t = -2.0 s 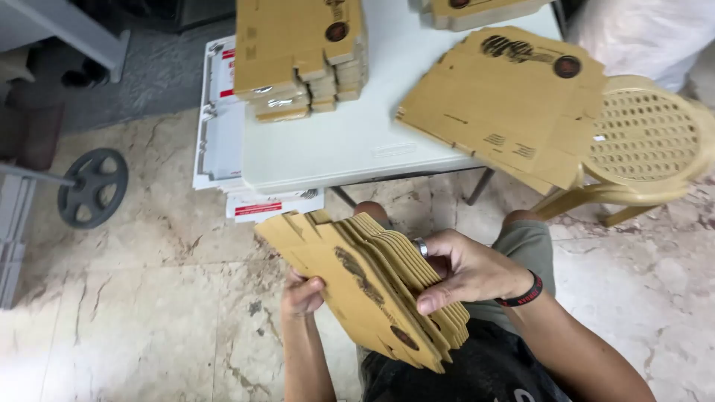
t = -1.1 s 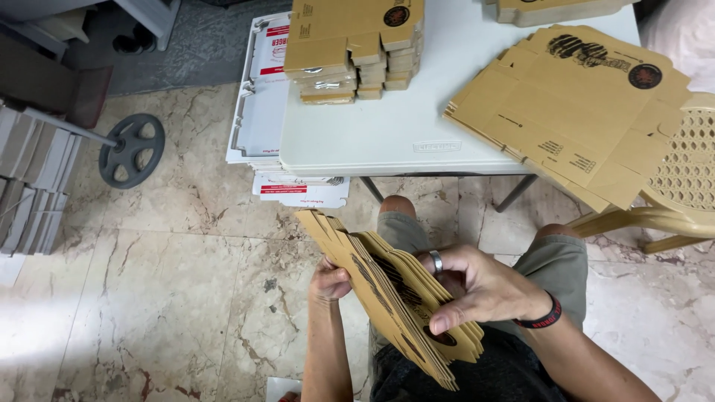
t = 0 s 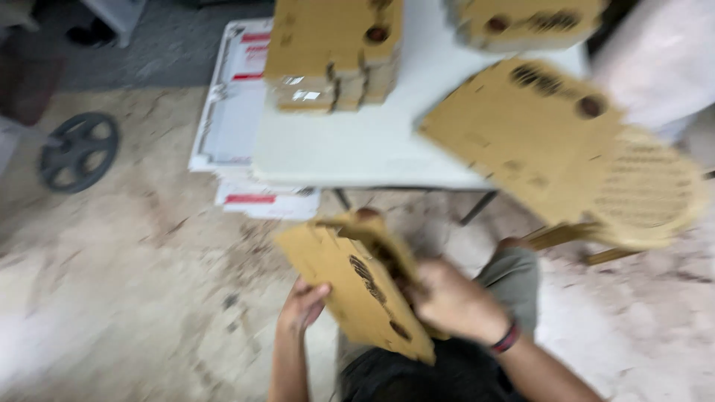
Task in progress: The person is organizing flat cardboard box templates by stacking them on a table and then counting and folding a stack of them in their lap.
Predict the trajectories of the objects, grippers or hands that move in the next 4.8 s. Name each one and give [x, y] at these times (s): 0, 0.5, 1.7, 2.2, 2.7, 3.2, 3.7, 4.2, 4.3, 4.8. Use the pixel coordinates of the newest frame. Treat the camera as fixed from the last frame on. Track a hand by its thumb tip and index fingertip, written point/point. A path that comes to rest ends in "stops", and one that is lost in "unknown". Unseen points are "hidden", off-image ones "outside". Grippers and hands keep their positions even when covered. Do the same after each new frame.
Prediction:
bundle of flat brown cardboard box templates: [355, 288] [366, 275] [312, 31] stops
pile of flat brown cardboard box templates: [525, 136] [525, 136] [525, 136] [530, 137] [545, 186] [539, 77] [533, 88] [537, 90] [540, 80] outside
left hand: [328, 289]/[330, 260] [337, 297]/[341, 281] [439, 82]/[438, 56] [486, 117]/[461, 97] [475, 137]/[443, 117] [450, 100]/[448, 54] [460, 123]/[439, 59] [456, 125]/[438, 73] [456, 120]/[443, 77] outside
right hand: [391, 285]/[388, 291] [544, 208]/[594, 243] [634, 121]/[676, 115] [577, 139]/[618, 161] [628, 207]/[625, 193] [593, 105]/[609, 69] [586, 126]/[636, 81] [615, 122]/[630, 90] [618, 117]/[625, 89] outside

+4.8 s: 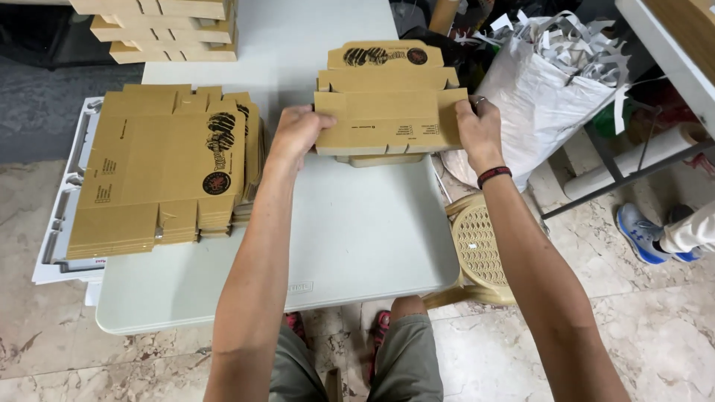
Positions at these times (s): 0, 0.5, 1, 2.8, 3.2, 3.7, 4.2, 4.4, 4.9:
bundle of flat brown cardboard box templates: [159, 165] [159, 165] [159, 165] [159, 165] [159, 165] [159, 165] [159, 165] [159, 165] [174, 169]
pile of flat brown cardboard box templates: [388, 103] [378, 113] [387, 115] [380, 117] stops
left hand: [330, 120]/[315, 109] [332, 131]/[306, 112] [401, 56]/[366, 82] outside outside outside outside [138, 58]/[98, 80] [159, 158]/[123, 150]
right hand: [461, 106]/[459, 103] [445, 109]/[446, 117] [375, 185]/[378, 188] [347, 198]/[358, 191] [349, 202]/[359, 194] [348, 201]/[359, 194] [351, 198]/[360, 192] [345, 193]/[350, 190] [217, 150]/[263, 144]

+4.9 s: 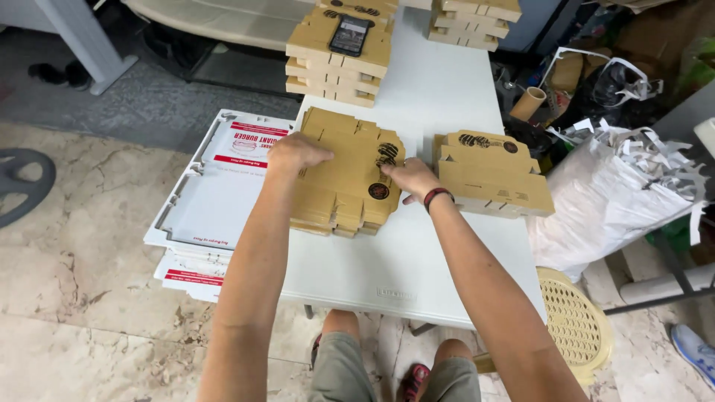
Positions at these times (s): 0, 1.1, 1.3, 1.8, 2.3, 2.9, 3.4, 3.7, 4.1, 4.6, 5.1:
bundle of flat brown cardboard box templates: [341, 168] [348, 161] [346, 159] [418, 153] [500, 264] [505, 258] [494, 248] [496, 248] [491, 251] [496, 290] outside
left hand: [337, 157]/[302, 146] [331, 162]/[307, 149] [332, 162]/[306, 148] [352, 150]/[307, 64] [427, 272]/[408, 234] [447, 267]/[416, 211] [430, 267]/[406, 221] [426, 268]/[411, 224] [421, 266]/[412, 225] [368, 302]/[368, 252] outside
right hand: [381, 161]/[404, 167] [377, 150]/[400, 161] [371, 131]/[387, 151] [447, 149]/[441, 124] [508, 263]/[489, 219] [535, 266]/[560, 228] [528, 261]/[536, 237] [551, 262]/[560, 234] [483, 249]/[490, 214] [504, 280]/[540, 271] [454, 394]/outside

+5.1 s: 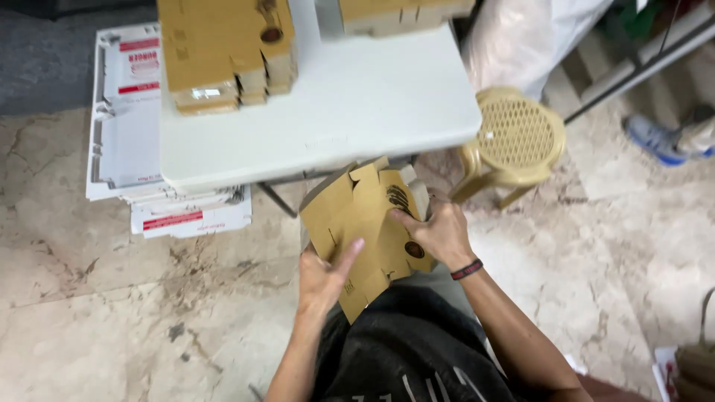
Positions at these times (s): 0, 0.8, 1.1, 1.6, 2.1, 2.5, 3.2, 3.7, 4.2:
bundle of flat brown cardboard box templates: [363, 232] [350, 267] [349, 275] [349, 281] [356, 281] [349, 288] [343, 292] [345, 286] [345, 287]
left hand: [361, 233]/[344, 231] [314, 258]/[311, 244] [273, 237]/[263, 221] [302, 215]/[310, 232] [279, 231]/[295, 261] [256, 251]/[274, 280] [246, 266]/[266, 294] stops
right hand: [393, 206]/[431, 226] [334, 226]/[354, 221] [316, 258]/[345, 239] [314, 262]/[338, 246] [390, 210]/[369, 211] [402, 288]/[384, 274] [391, 269]/[372, 252] [395, 289]/[377, 268] [394, 289]/[378, 269]

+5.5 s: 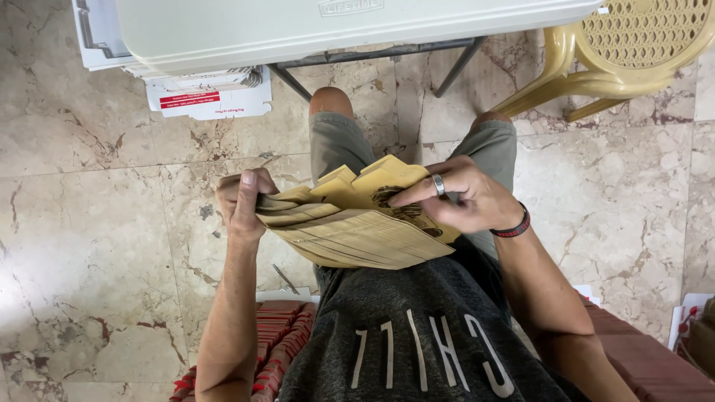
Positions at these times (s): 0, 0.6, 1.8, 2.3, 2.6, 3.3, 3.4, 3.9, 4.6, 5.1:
right hand: [422, 208]/[389, 192] [421, 228]/[396, 190] [417, 231]/[394, 190] [427, 203]/[403, 171] [426, 209]/[402, 172] [418, 203]/[398, 191] [417, 213]/[395, 197] [417, 197]/[401, 175] [411, 240]/[396, 192] [403, 196]/[393, 175]

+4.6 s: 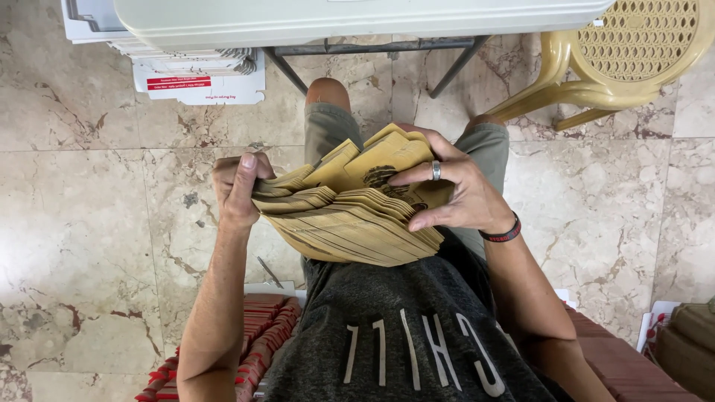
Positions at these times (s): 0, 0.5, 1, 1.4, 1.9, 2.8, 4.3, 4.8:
left hand: [249, 155]/[269, 188] [249, 156]/[270, 187] [251, 159]/[267, 188] [251, 158]/[267, 189] [253, 155]/[272, 188] [256, 158]/[271, 189] [258, 155]/[273, 187] [261, 145]/[275, 183]
right hand: [407, 233]/[395, 184] [400, 188]/[393, 167] [406, 234]/[384, 177] [399, 193]/[396, 165] [401, 217]/[385, 177] [409, 226]/[376, 182] [397, 235]/[376, 179] [397, 220]/[376, 173]

